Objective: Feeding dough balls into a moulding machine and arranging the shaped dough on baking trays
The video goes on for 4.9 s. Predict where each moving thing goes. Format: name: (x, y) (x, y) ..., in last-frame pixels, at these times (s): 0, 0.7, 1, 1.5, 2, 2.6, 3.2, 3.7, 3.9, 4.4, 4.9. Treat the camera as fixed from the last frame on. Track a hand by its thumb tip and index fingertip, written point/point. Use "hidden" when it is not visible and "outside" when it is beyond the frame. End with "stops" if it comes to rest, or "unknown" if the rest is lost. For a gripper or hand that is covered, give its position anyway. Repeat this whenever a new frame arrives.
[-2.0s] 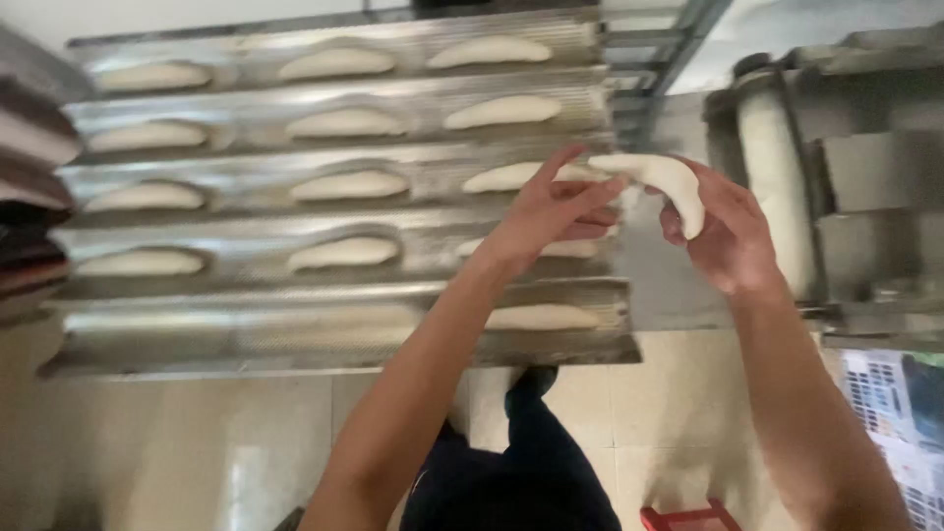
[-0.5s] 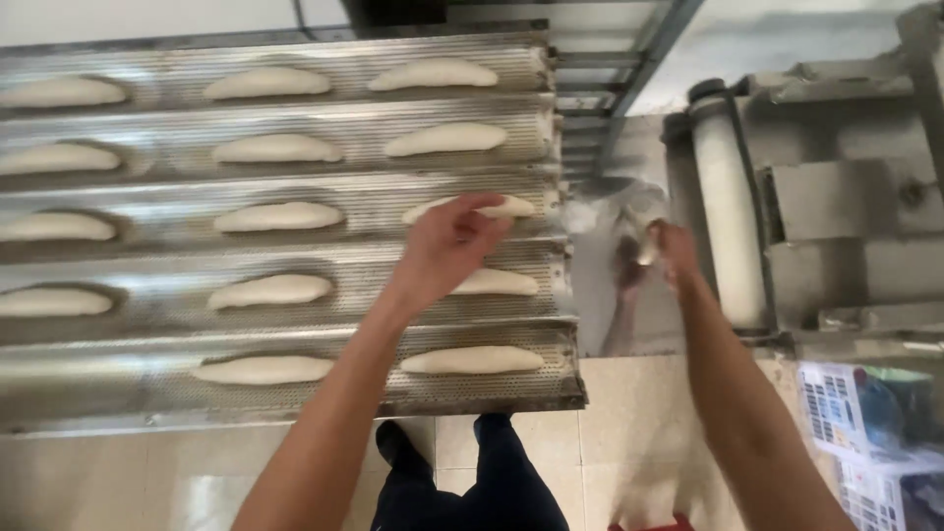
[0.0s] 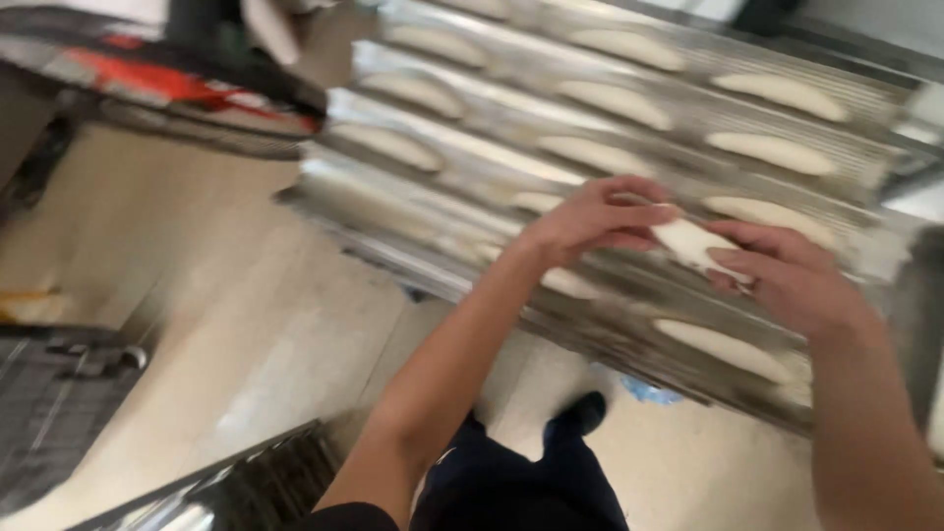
shaped dough log: (693, 245) (376, 202) (341, 203) hidden hidden hidden hidden hidden hidden hidden hidden
perforated metal baguette tray: hidden hidden hidden outside outside outside (652, 381) (603, 208) (613, 198) hidden hidden
left hand: (667, 216)/(666, 203) (368, 179)/(337, 165) (297, 148)/(292, 154) outside outside outside (431, 382)/(436, 427) (435, 247)/(373, 254) (571, 210)/(508, 171) outside outside
right hand: (714, 257)/(692, 232) (402, 230)/(407, 212) (394, 208)/(389, 196) outside outside (534, 447)/(536, 421) outside (904, 259)/(898, 271) outside outside outside

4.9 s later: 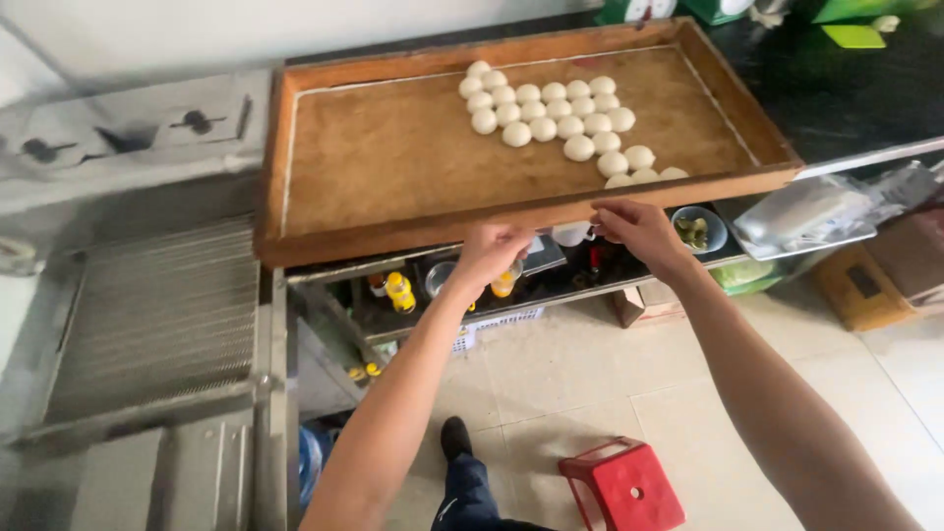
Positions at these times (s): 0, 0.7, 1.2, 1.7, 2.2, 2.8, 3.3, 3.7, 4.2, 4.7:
round dough ball: (639, 156) (639, 156) (633, 157) (673, 108) (642, 129) (184, 101) (96, 146) hidden hidden hidden
round dough ball: (578, 148) (584, 145) (581, 140) (604, 91) (447, 102) (141, 154) (111, 175) (138, 168) (80, 116) hidden
round dough ball: (606, 143) (606, 143) (606, 143) (621, 100) (448, 88) (146, 137) (110, 163) (113, 140) hidden hidden
left hand: (532, 233)/(529, 235) (596, 159)/(578, 148) (604, 119)/(583, 136) (633, 107)/(616, 103) (436, 78)/(454, 93) (127, 133)/(158, 138) (89, 170)/(123, 163) (103, 192)/(145, 165) (72, 158)/(110, 146) (207, 129)/(227, 128)
right hand: (598, 212)/(594, 205) (645, 170)/(652, 148) (628, 173)/(624, 154) (664, 123)/(673, 103) (637, 136)/(638, 123) (192, 112)/(179, 93) (101, 128)/(110, 136) (113, 143)/(106, 136) (110, 132)/(98, 111) (215, 76)/(212, 72)

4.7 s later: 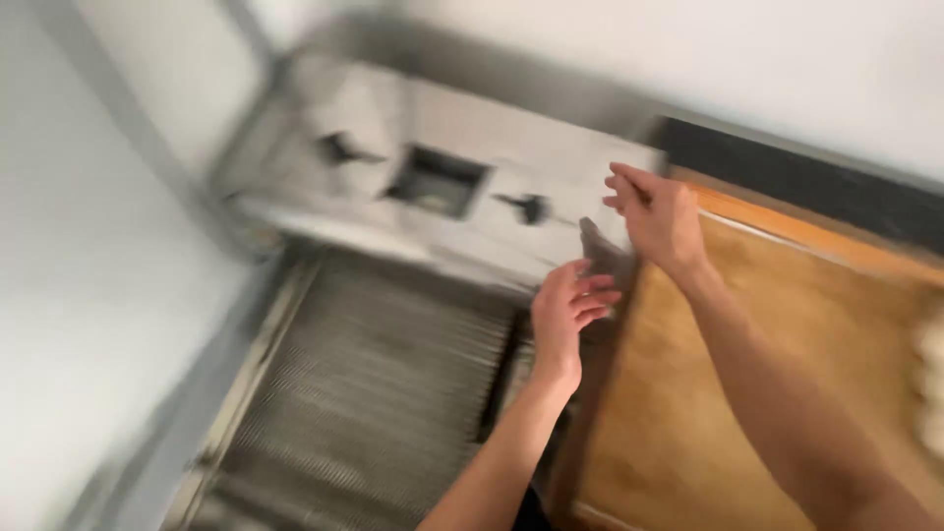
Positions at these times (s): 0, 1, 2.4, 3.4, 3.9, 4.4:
round dough ball: hidden outside (629, 354) (450, 265) (432, 204) hidden
round dough ball: outside outside (649, 296) (433, 182) hidden hidden
round dough ball: hidden outside (713, 245) hidden hidden hidden
left hand: (570, 269)/(588, 262) outside (651, 298)/(641, 281) (377, 249)/(444, 220) (380, 216)/(431, 186) (368, 339)/(418, 307)
right hand: (618, 184)/(611, 166) outside (713, 238)/(700, 220) (429, 185)/(423, 155) (439, 228)/(427, 183) (501, 174)/(497, 158)

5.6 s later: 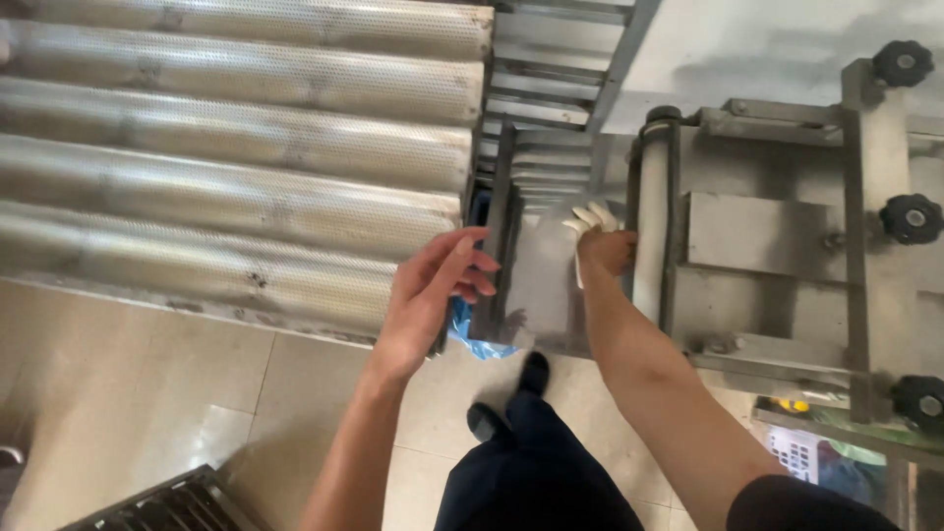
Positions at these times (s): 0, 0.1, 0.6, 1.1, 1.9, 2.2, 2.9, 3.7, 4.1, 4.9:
shaped dough log: (602, 224) (607, 222) (458, 41) (389, 30) (379, 40) stops
shaped dough log: hidden hidden hidden hidden (528, 74) (379, 77) (377, 102) stops
shaped dough log: hidden hidden hidden hidden hidden hidden (607, 237) (580, 175) (352, 131) (346, 157)
left hand: (465, 241)/(487, 234) (472, 192)/(493, 191) (435, 3)/(444, 26) (349, 10)/(337, 24) outside/(440, 11) (335, 42)/(347, 52) (357, 61)/(349, 62) (416, 87)/(426, 91) (327, 112)/(349, 121) (333, 127)/(335, 131)
right hand: (604, 234)/(610, 240) (598, 222)/(627, 212) (481, 45)/(466, 19) (540, 18)/(541, 11) (523, 88)/(529, 66) (378, 87)/(372, 47) (614, 248)/(617, 250) (575, 177)/(600, 160) (369, 156)/(369, 122) (590, 261)/(604, 253)

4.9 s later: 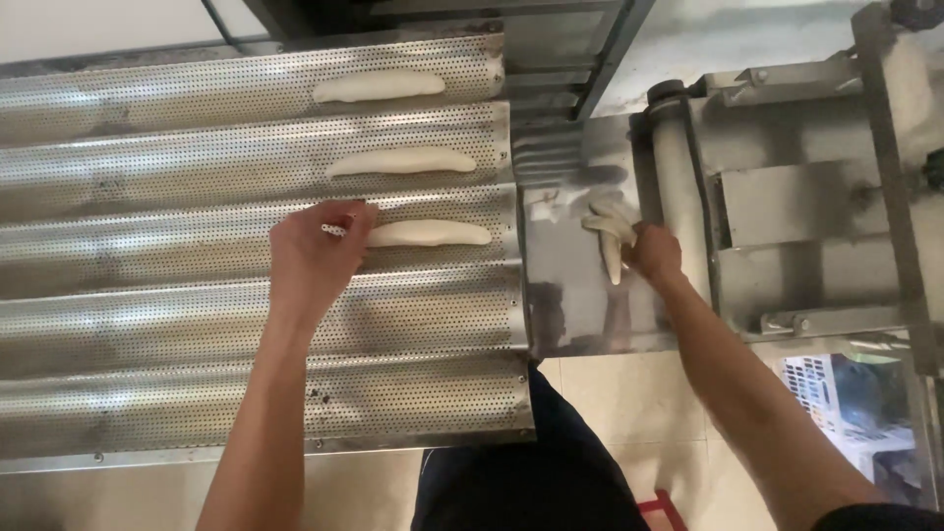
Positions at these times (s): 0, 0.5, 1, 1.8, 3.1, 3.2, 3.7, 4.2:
shaped dough log: (619, 229) (536, 214) (424, 295) (425, 314) stops
shaped dough log: hidden hidden hidden (609, 217) (423, 392) stops
shaped dough log: hidden hidden hidden (603, 256) (603, 256) (608, 251) (614, 206) (276, 138)
left hand: (373, 214)/(370, 211) (491, 230)/(477, 194) (383, 307)/(370, 294) (500, 220)/(490, 232) (375, 362)/(335, 393) (400, 318)/(372, 340) (510, 193)/(505, 185) (219, 109)/(245, 116)
right hand: (621, 248)/(631, 235) (559, 252)/(534, 227) (454, 325)/(452, 288) (606, 228)/(629, 217) (610, 235)/(619, 233) (602, 242)/(624, 231) (616, 191)/(609, 199) (294, 168)/(284, 117)

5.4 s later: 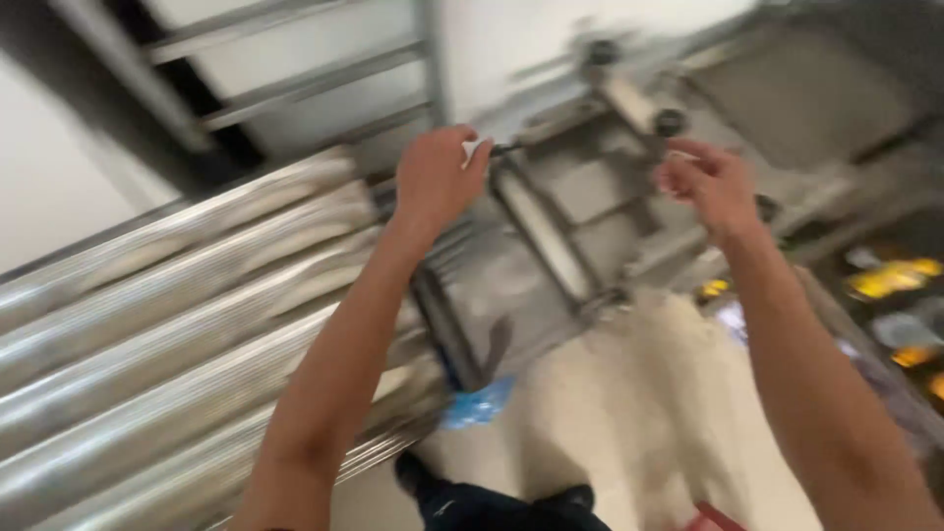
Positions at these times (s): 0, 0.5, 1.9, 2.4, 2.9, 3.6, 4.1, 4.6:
left hand: (490, 143)/(474, 138) outside outside outside outside outside outside outside
right hand: (672, 161)/(668, 145) outside outside outside outside outside outside outside

